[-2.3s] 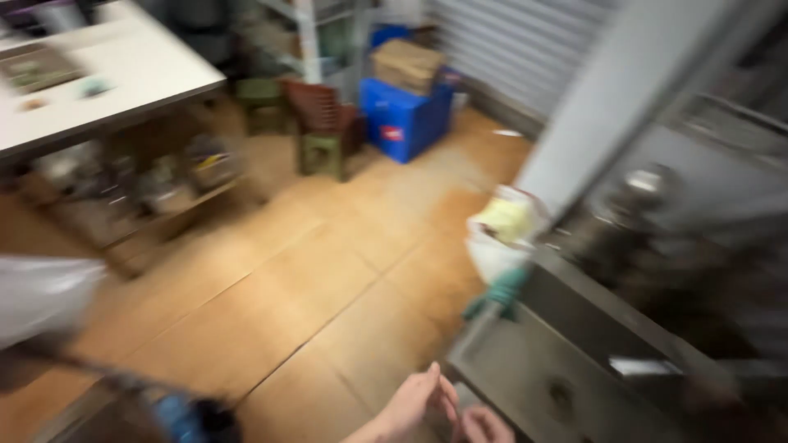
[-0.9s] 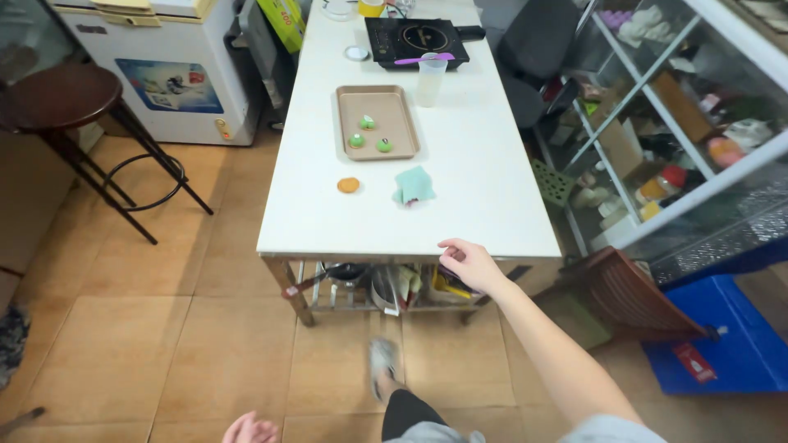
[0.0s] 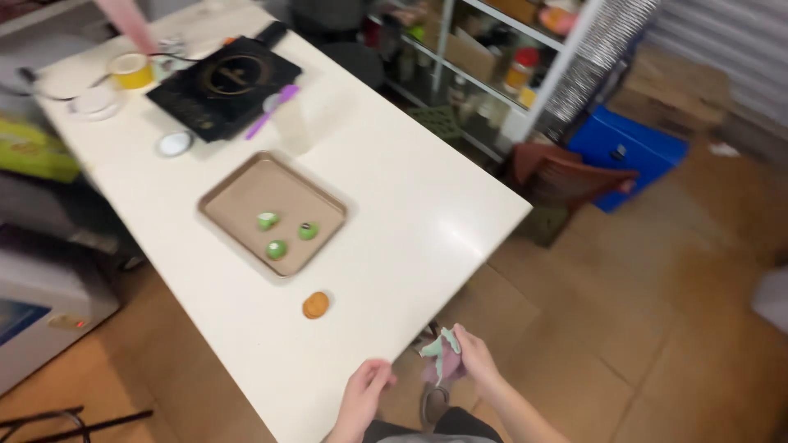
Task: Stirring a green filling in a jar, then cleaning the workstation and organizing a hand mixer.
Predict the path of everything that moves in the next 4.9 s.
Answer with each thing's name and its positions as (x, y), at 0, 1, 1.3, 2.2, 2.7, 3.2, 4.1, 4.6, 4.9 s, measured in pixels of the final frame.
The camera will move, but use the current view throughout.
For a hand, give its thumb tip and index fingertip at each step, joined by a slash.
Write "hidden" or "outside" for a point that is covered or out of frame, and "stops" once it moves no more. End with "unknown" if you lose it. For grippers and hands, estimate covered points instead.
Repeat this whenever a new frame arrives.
small purple and mint cloth: (443, 357) outside outside outside outside outside outside outside outside
left hand: (388, 371)/(392, 366) outside outside outside outside outside outside outside outside
right hand: (459, 327)/(445, 337) outside outside outside outside outside outside outside outside

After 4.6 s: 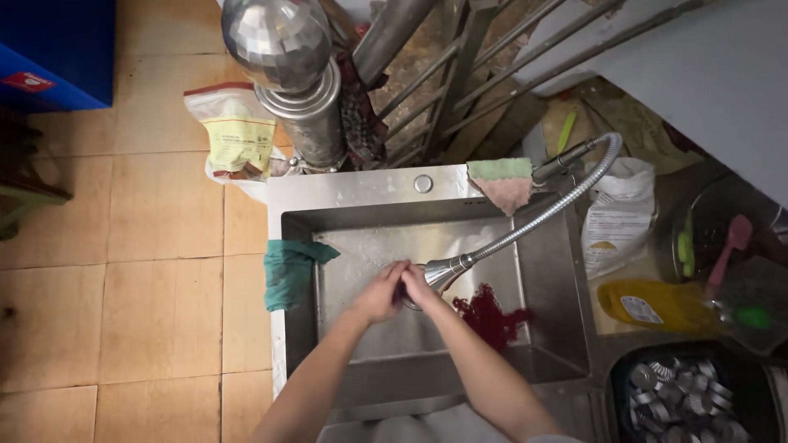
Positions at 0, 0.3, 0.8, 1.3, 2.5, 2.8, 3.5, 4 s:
small purple and mint cloth: (401, 292) (400, 292) (398, 293) hidden hidden (361, 298) (360, 378) (330, 442)
left hand: (406, 305)/(410, 265) (400, 274)/(394, 266) (377, 315)/(378, 283) (385, 310)/(383, 306) (388, 303)/(392, 293) (378, 308)/(382, 300) (328, 342)/(330, 335) (323, 403)/(320, 391)
right hand: (402, 274)/(394, 269) (406, 272)/(396, 273) (390, 309)/(389, 301) (395, 308)/(395, 304) (380, 296)/(380, 294) (375, 298)/(368, 288) (403, 325)/(403, 318) (365, 380)/(362, 358)

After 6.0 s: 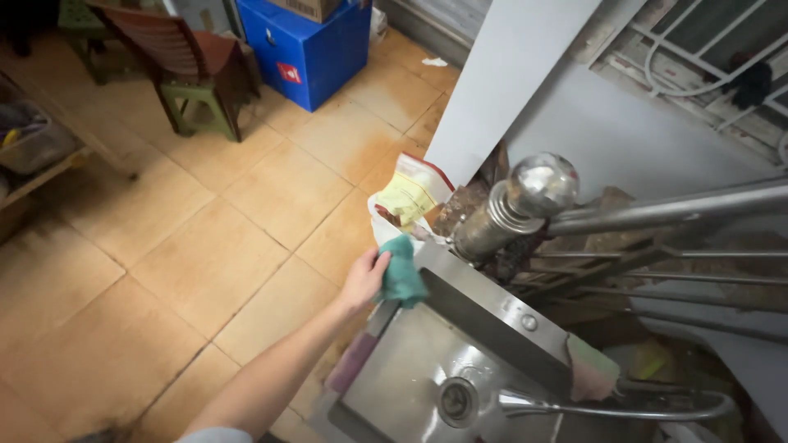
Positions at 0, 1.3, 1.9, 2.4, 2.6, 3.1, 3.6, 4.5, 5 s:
teal towel: (400, 271) outside outside outside outside outside outside outside outside
left hand: (388, 257)/(389, 258) outside outside outside outside outside outside outside outside

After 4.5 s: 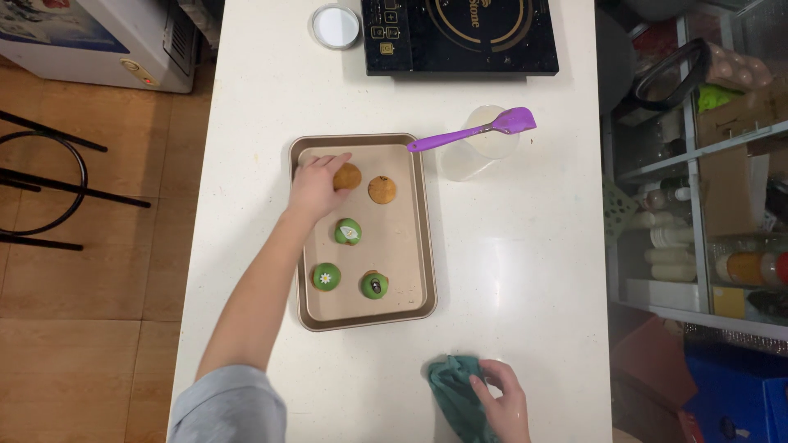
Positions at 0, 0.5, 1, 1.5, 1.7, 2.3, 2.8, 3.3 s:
teal towel: (463, 396) (461, 389) (497, 424) outside outside (387, 439) (345, 394) (502, 361)
round brown cookie: (346, 177) (328, 195) stops
left hand: (345, 195)/(350, 157) (320, 225)/(316, 195) outside/(485, 431) outside outside outside/(375, 426) (374, 406)/(353, 372) (540, 382)/(518, 344)
right hand: (474, 377)/(483, 362) (472, 372)/(495, 352) (559, 411)/(563, 416) outside outside outside/(399, 413) (381, 432)/(373, 379) (528, 395)/(531, 355)

